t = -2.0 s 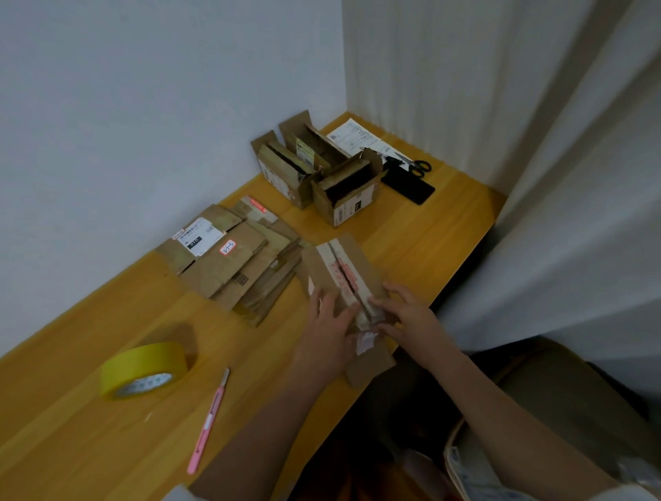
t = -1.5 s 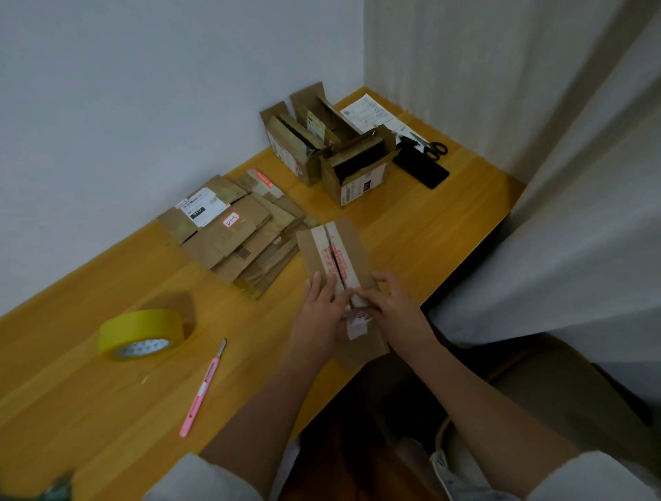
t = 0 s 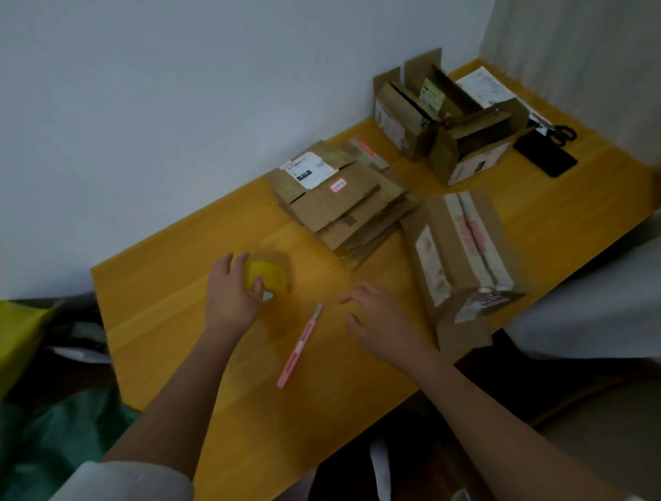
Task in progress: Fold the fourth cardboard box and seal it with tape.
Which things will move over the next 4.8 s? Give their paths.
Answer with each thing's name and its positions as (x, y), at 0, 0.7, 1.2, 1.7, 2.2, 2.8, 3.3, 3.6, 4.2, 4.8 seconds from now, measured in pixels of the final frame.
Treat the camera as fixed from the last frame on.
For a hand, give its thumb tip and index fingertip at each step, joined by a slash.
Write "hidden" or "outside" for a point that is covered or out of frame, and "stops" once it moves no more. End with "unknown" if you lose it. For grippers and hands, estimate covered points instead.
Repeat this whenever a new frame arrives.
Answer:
yellow tape roll: (260, 279) (236, 305) (231, 311) (282, 291) (409, 292) (372, 305) (362, 315) (361, 317) hidden hidden
left hand: (258, 276)/(244, 254) (228, 313)/(227, 298) (220, 316)/(217, 315) (282, 271)/(260, 296) (430, 284)/(415, 267) (455, 275)/(429, 272) (436, 279)/(414, 280) (437, 281)/(419, 274) (440, 281)/(424, 274) (419, 293)/(392, 280)
right hand: (346, 308)/(338, 297) (279, 289)/(270, 282) (275, 286)/(277, 286) (349, 270)/(344, 256) (534, 270)/(540, 282) (545, 270)/(544, 274) (505, 278)/(505, 276) (512, 279)/(512, 274) (459, 297)/(462, 282) (464, 289)/(456, 275)

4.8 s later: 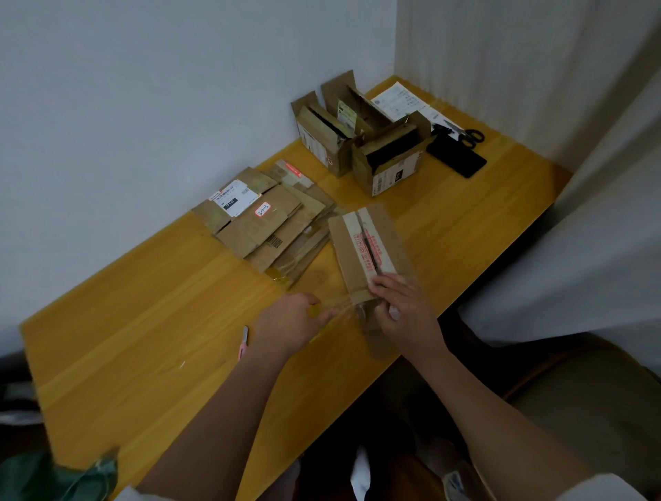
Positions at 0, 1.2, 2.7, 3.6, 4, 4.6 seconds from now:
cardboard box with red-printed white tape: (374, 262) (363, 272) stops
yellow tape roll: hidden (292, 333) (296, 338) (302, 339) (241, 318) (243, 331)
pink utility knife: (243, 346) (243, 346) (344, 360) (339, 359) (374, 385) (280, 372)
left hand: (336, 308)/(316, 297) (287, 324)/(295, 312) (318, 300)/(320, 301) (323, 302)/(325, 307) (304, 295)/(305, 300) (252, 310)/(251, 315)
right hand: (378, 298)/(373, 285) (269, 403)/(244, 385) (324, 332)/(335, 342) (327, 333)/(332, 340) (352, 355)/(358, 359) (289, 328)/(291, 315)

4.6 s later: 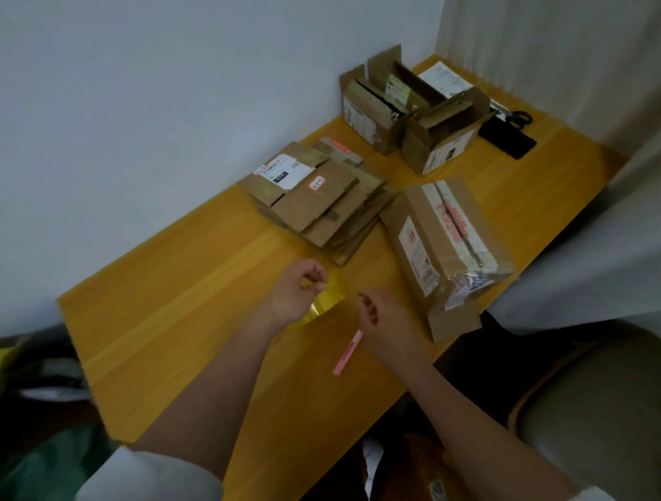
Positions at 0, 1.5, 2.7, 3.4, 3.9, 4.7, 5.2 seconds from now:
yellow tape roll: (321, 300) (227, 343) (240, 343) stops
left hand: (322, 281)/(324, 285) (269, 339)/(270, 326) (448, 280)/(439, 273) (441, 288)/(440, 272) (434, 295)/(437, 278) (432, 289)/(437, 281) (435, 287)/(429, 275)
right hand: (359, 300)/(357, 288) (304, 323)/(318, 312) (455, 271)/(455, 263) (453, 286)/(458, 271) (469, 278)/(457, 265) (485, 274)/(474, 251) (483, 275)/(480, 253)

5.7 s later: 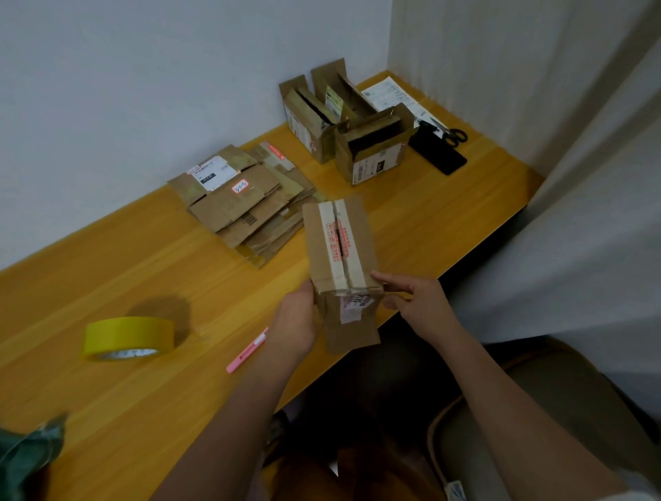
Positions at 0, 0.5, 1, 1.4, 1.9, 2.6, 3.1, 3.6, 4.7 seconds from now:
cardboard box with red-printed white tape: (342, 264) (343, 265) (337, 266) (338, 265) (338, 266) (341, 274) (350, 273) (368, 234) (380, 209)
left hand: (308, 311)/(320, 283) (316, 303)/(321, 309) (317, 298)/(320, 305) (313, 311)/(313, 311) (309, 290)/(313, 295) (341, 313)/(332, 322) (313, 237)/(304, 222) (336, 248)/(308, 211) (372, 239)/(363, 214)
right hand: (388, 297)/(373, 271) (376, 293)/(376, 270) (371, 290)/(367, 273) (371, 289)/(368, 274) (372, 292)/(369, 274) (398, 285)/(383, 265) (380, 265)/(400, 262) (387, 244)/(413, 213) (388, 227)/(415, 227)

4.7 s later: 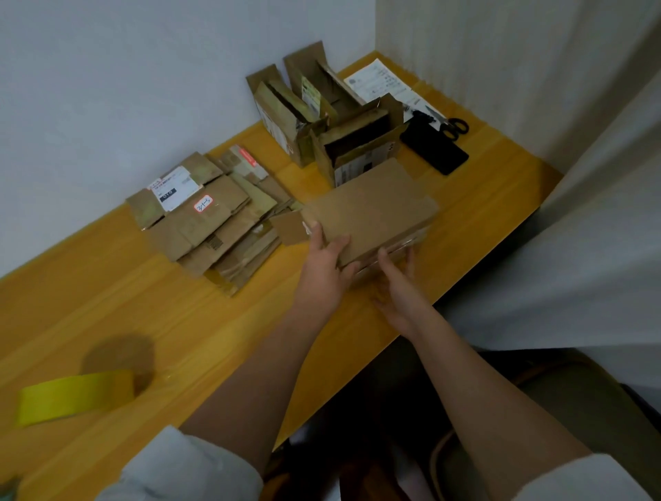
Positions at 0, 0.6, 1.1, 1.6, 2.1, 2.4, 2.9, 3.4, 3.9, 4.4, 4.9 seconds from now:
cardboard box with red-printed white tape: (370, 217) (337, 269) (343, 262) stops
yellow tape roll: (75, 397) (75, 397) (75, 397) (88, 392) (38, 407) (34, 407) (49, 422) (44, 422) (41, 406) (70, 393) (210, 373)
left hand: (355, 265)/(344, 234) (303, 297)/(307, 313) (206, 318)/(214, 320) (94, 385)/(95, 358) (24, 404)/(25, 396) (27, 404)/(28, 396) (9, 431)/(4, 423) (4, 436)/(0, 426) (9, 409)/(8, 406) (76, 407)/(85, 371) (234, 359)/(241, 330)
right hand: (374, 250)/(408, 243) (343, 276)/(348, 243) (344, 269)/(354, 242) (162, 374)/(156, 357) (141, 368)/(147, 370) (138, 364)/(144, 355) (119, 391)/(99, 386) (109, 383)/(101, 393) (112, 377)/(112, 389) (135, 360)/(136, 367) (287, 321)/(296, 333)

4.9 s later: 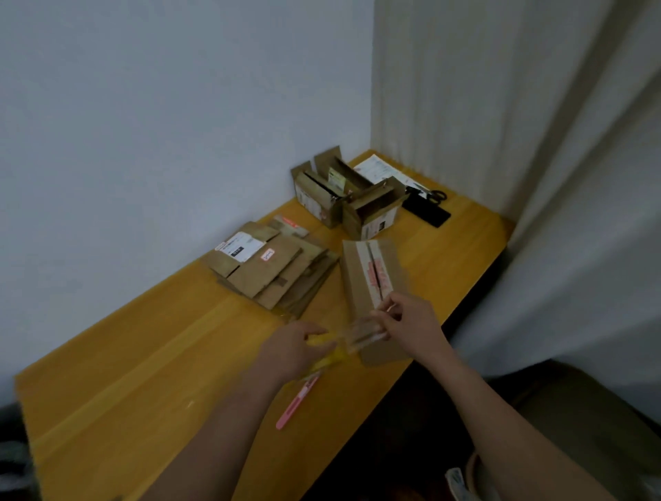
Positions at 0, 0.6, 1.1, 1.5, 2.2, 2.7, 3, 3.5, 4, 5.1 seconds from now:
yellow tape roll: (320, 353) (372, 331) (343, 343) (351, 339) (362, 332) (365, 328) (364, 327) (362, 325) (347, 313) (347, 313)
left hand: (339, 339)/(331, 329) (380, 311)/(381, 304) (366, 316)/(355, 310) (374, 309)/(356, 323) (371, 309)/(361, 320) (369, 311)/(362, 317) (371, 310)/(364, 318) (369, 312)/(365, 295) (387, 321)/(380, 309) (377, 321)/(375, 303)
right hand: (371, 310)/(378, 317) (422, 297)/(426, 303) (428, 293)/(432, 297) (431, 293)/(434, 297) (422, 295)/(424, 303) (427, 296)/(436, 294) (423, 300)/(417, 292) (402, 312)/(399, 301) (401, 315)/(398, 303) (426, 300)/(425, 290)

